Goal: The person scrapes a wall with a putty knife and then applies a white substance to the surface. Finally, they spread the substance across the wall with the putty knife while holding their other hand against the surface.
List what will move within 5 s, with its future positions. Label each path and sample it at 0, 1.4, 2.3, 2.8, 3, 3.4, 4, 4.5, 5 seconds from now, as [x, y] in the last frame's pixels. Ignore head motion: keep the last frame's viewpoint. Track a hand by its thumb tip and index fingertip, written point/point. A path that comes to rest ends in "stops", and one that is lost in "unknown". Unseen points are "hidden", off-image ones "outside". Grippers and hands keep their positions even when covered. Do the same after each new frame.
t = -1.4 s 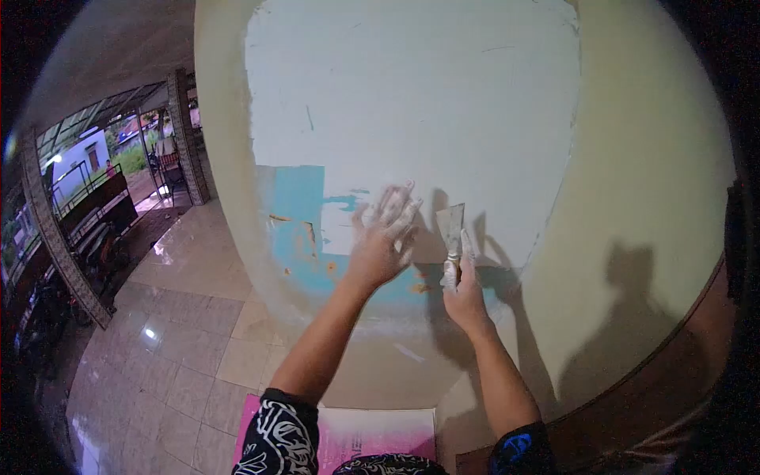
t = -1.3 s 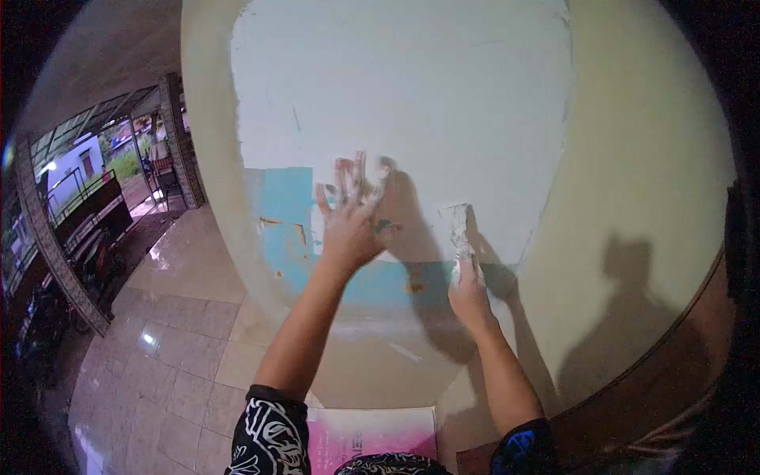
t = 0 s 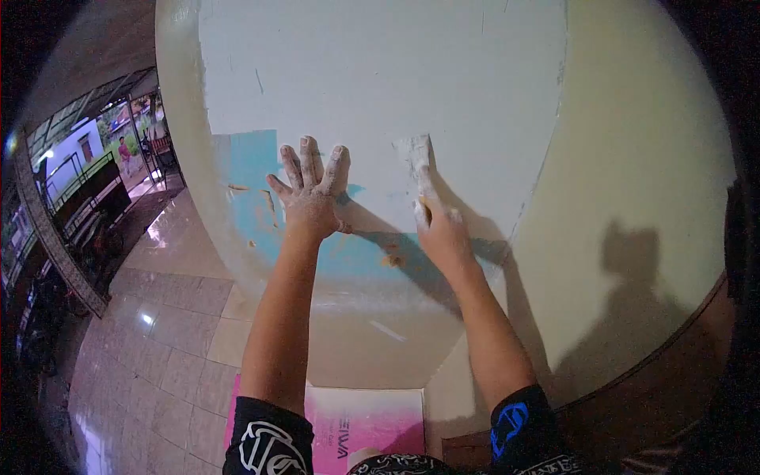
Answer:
metal putty knife: [422, 176] [402, 204] [387, 185] [380, 166] [380, 198] [372, 210] [368, 176] [360, 155] [353, 171]
left hand: [342, 230]/[339, 148] [319, 212]/[317, 159] [290, 225]/[264, 160] [302, 216]/[263, 159] [301, 213]/[260, 159] [300, 212]/[260, 160] [303, 199]/[252, 153] [301, 198]/[244, 136] unknown
right hand: [420, 210]/[426, 186] [403, 230]/[406, 197] [385, 212]/[392, 200] [381, 199]/[388, 181] [378, 219]/[381, 191] [367, 230]/[376, 219] [367, 204]/[377, 199] [360, 186]/[369, 176] [354, 199]/[356, 165]

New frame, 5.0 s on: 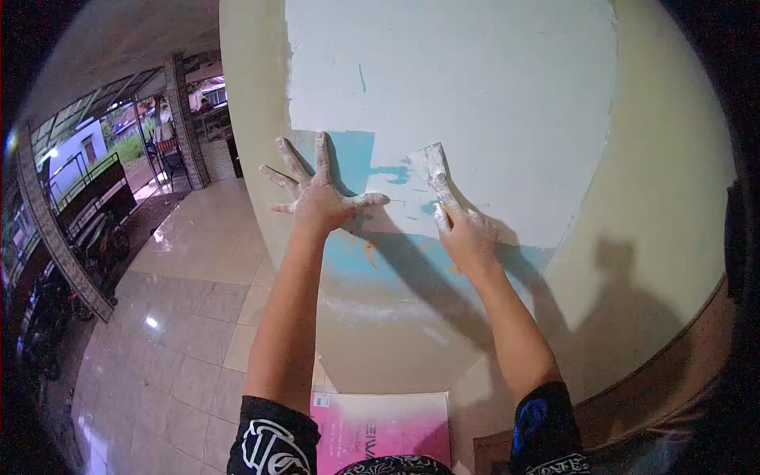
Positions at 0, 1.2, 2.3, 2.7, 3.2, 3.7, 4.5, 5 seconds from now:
metal putty knife: [437, 182] [405, 178] [426, 186] [442, 192] [458, 176] [470, 180] [519, 197] [521, 230]
right hand: [437, 208]/[439, 176] [414, 211]/[412, 181] [428, 209]/[429, 179] [439, 213]/[444, 190] [454, 206]/[459, 197] [463, 207]/[473, 178] [513, 217]/[516, 216] [513, 246]/[514, 242]

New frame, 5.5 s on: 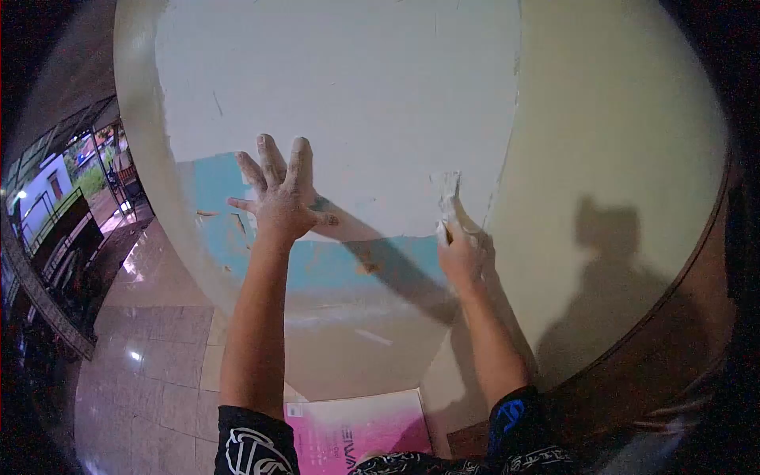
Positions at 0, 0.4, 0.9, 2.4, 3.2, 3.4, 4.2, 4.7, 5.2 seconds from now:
metal putty knife: [446, 207] [453, 203] [462, 175] [475, 216] [469, 230] [467, 227] [465, 267] [474, 250] [472, 252]
right hand: [439, 225]/[444, 223] [445, 221]/[450, 224] [452, 194]/[458, 191] [467, 228]/[468, 226] [460, 242]/[467, 232] [459, 242]/[469, 222] [461, 278]/[465, 264] [468, 265]/[471, 255] [469, 265]/[471, 253]

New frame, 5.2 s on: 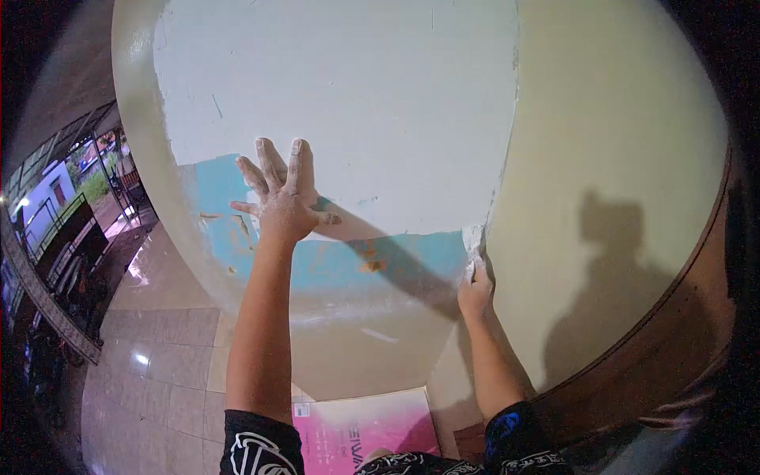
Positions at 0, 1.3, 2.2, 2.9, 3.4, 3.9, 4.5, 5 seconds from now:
metal putty knife: [473, 252] [474, 252] [473, 258] [465, 252] [460, 253] [458, 254] [448, 260] [443, 258]
left hand: [333, 224]/[300, 145] [330, 219]/[300, 145] [335, 219]/[304, 144] [334, 218]/[305, 145] [333, 218]/[304, 145] [340, 221]/[297, 141] [324, 232]/[303, 162] [304, 270]/[271, 210]
right hand: [470, 264]/[473, 253] [472, 268]/[476, 258] [474, 270]/[477, 260] [464, 271]/[466, 263] [458, 269]/[461, 258] [453, 269]/[456, 261] [447, 272]/[450, 263] [440, 273]/[443, 266]

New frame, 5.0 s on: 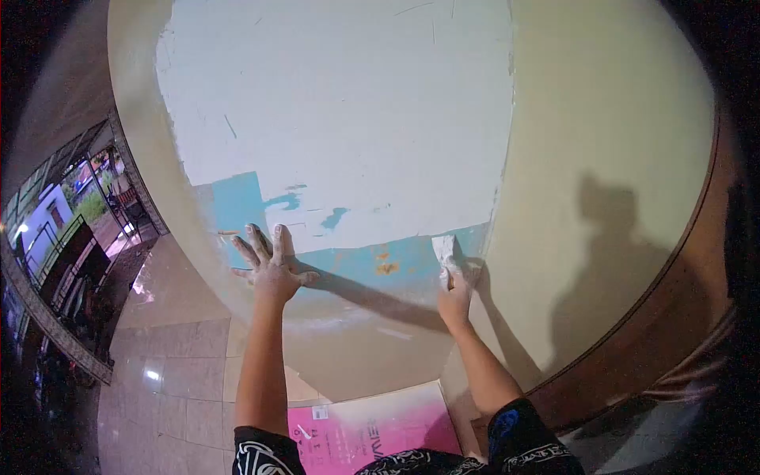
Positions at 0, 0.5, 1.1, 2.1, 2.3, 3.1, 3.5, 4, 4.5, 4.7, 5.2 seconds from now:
metal putty knife: [445, 259] [441, 258] [437, 259] [430, 264] [431, 259] [434, 258] [441, 255] [451, 257] [462, 254] [466, 253] [475, 251]
right hand: [443, 273]/[445, 267] [437, 271]/[442, 262] [432, 273]/[436, 264] [426, 276]/[431, 267] [427, 275]/[432, 268] [432, 271]/[437, 262] [438, 269]/[441, 260] [449, 267]/[452, 259] [461, 263]/[464, 257] [466, 263]/[468, 255] [474, 260]/[478, 254]

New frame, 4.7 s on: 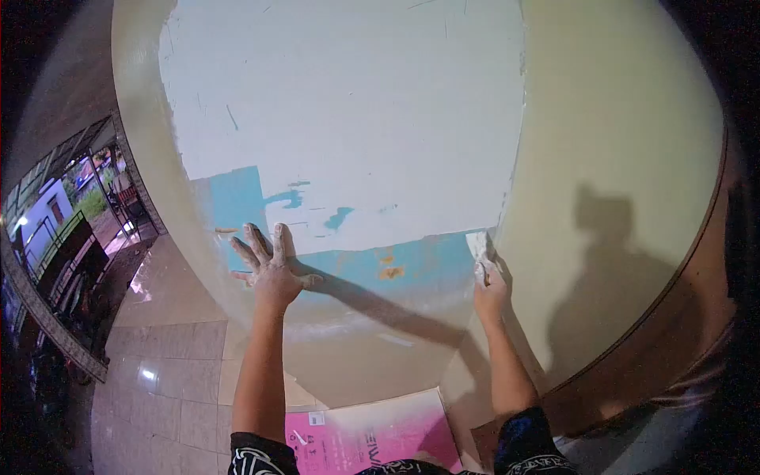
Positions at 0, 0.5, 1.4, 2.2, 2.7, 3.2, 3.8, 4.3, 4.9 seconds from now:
metal putty knife: [480, 255] [489, 253] [349, 279] [283, 284] [277, 280] [277, 281] [274, 271] [273, 264] [270, 252]
left hand: [316, 283]/[278, 226] [314, 281]/[278, 227] [353, 287]/[366, 289] [292, 306]/[285, 278] [285, 301]/[281, 273] [283, 299]/[280, 272] [282, 294]/[276, 264] [281, 286]/[278, 257] [276, 278]/[275, 247]
right hand: [479, 266]/[482, 258] [488, 262]/[492, 256] [363, 298]/[354, 293] [333, 158]/[325, 116] [335, 156]/[330, 116] [334, 156]/[331, 118] [337, 156]/[334, 118] [336, 157]/[335, 119] [339, 160]/[340, 124]

